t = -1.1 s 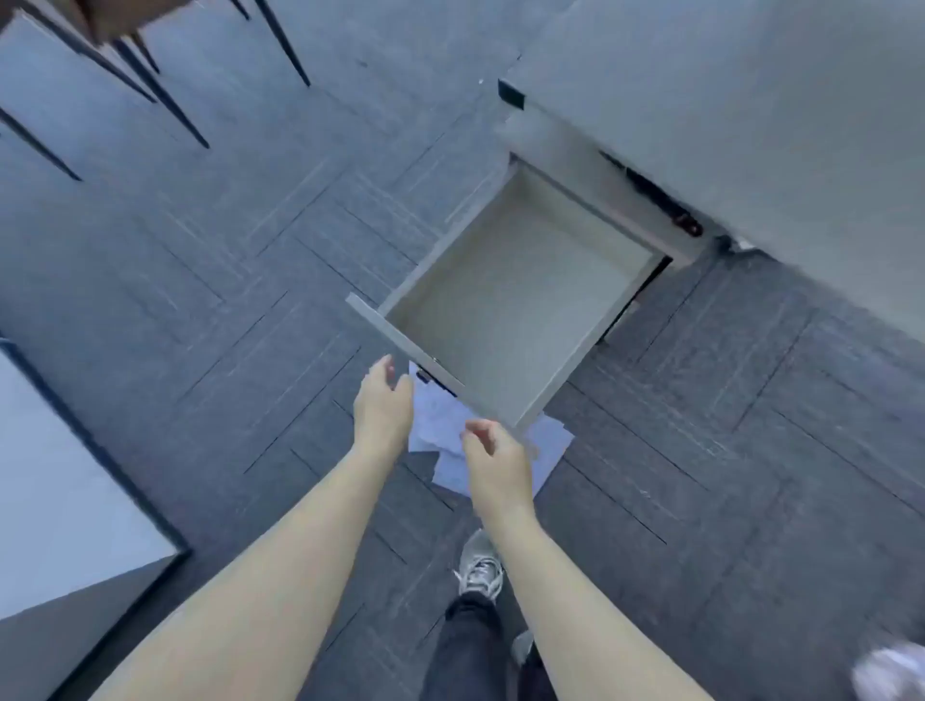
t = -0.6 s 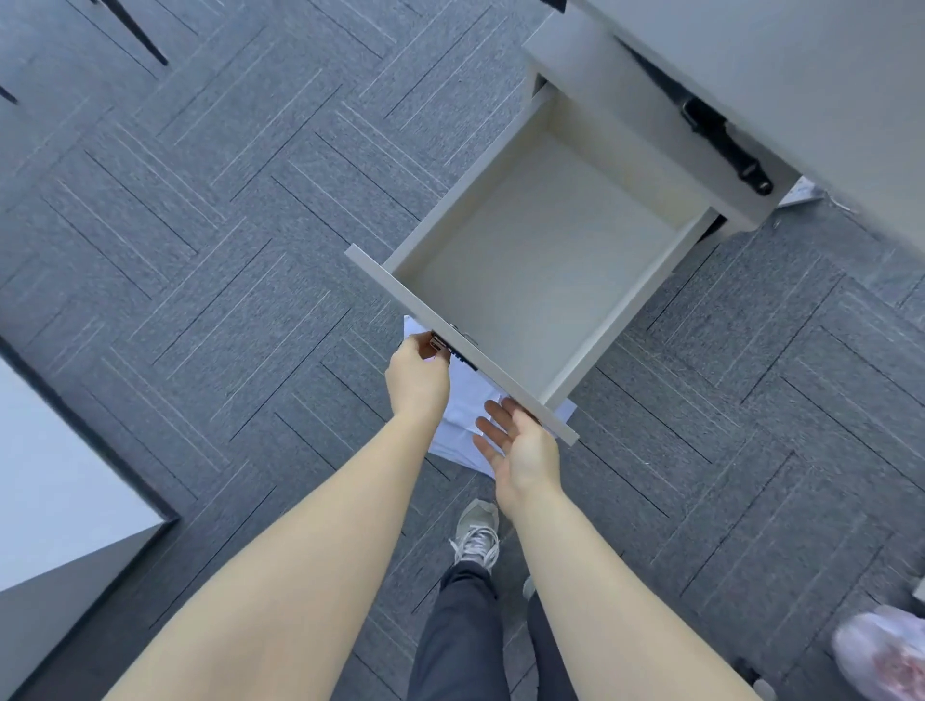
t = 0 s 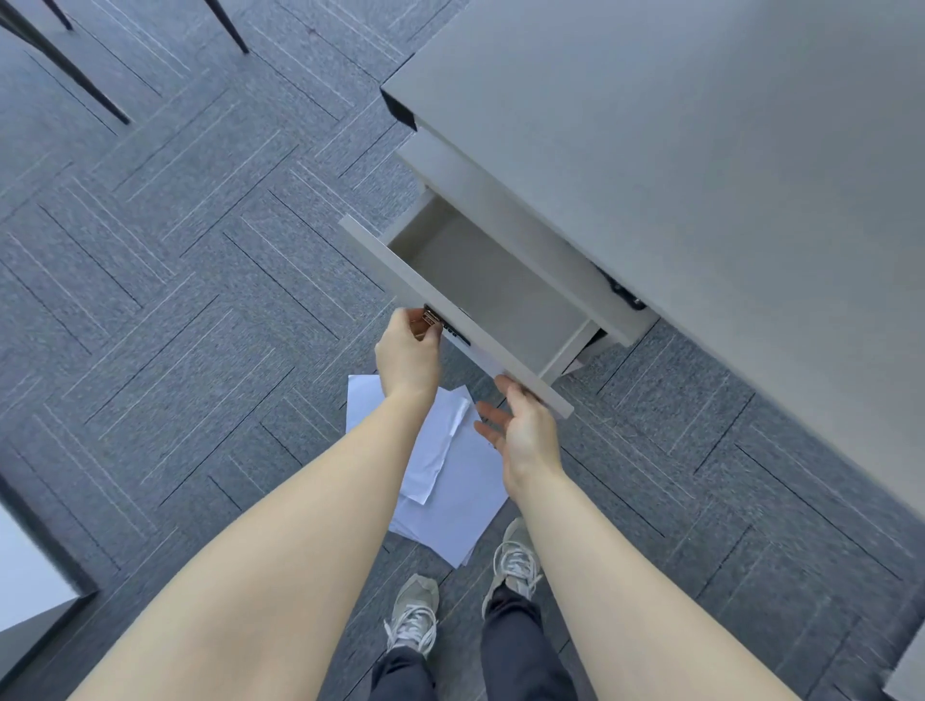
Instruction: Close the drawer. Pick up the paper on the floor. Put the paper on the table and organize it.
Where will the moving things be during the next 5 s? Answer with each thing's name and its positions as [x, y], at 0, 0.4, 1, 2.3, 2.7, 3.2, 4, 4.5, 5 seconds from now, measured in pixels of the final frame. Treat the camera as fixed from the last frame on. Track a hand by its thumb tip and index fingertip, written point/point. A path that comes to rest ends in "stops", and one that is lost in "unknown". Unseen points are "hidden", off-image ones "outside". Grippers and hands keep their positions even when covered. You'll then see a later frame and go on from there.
grey cabinet drawer: [484, 301] [504, 274] [508, 272] hidden hidden hidden hidden [704, 301] hidden
stack of white paper sheets: [441, 470] [441, 470] [441, 470] [433, 461] [433, 455] [432, 459] [485, 229] outside outside
left hand: [435, 323]/[430, 319] [485, 269]/[477, 264] [482, 260]/[475, 279] [368, 431]/[353, 438] [389, 443]/[381, 427] [403, 455]/[407, 446] [249, 276]/[246, 264] outside outside
right hand: [511, 386]/[498, 375] [566, 331]/[550, 314] [569, 328]/[553, 312] [475, 501]/[500, 515] [459, 493]/[461, 499] [449, 479]/[453, 485] [456, 414]/[467, 465] unknown

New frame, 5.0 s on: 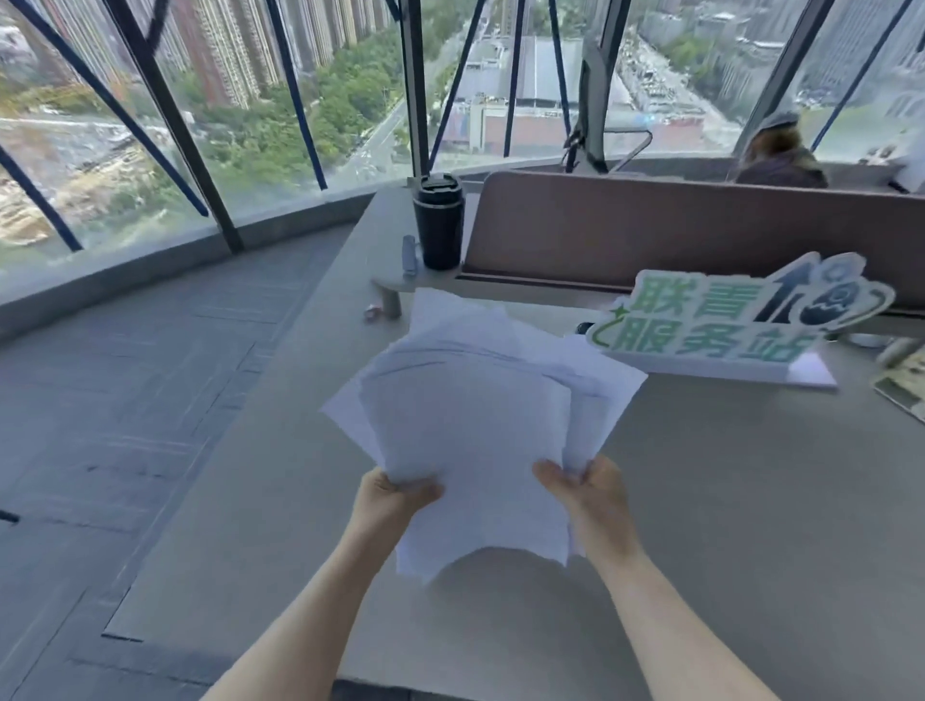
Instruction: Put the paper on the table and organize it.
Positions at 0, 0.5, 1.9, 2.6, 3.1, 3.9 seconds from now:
stack of white paper sheets: [480, 431] [483, 370] [492, 410] [503, 408] [513, 389] [341, 378]
left hand: [444, 495]/[439, 479] [402, 372]/[381, 377] [416, 419]/[417, 405] [432, 403]/[430, 386] [434, 425]/[433, 419] [270, 386]/[268, 390]
right hand: [524, 467]/[539, 478] [550, 360]/[559, 313] [560, 440]/[569, 428] [574, 439]/[575, 428] [565, 449]/[569, 466] [411, 406]/[411, 404]

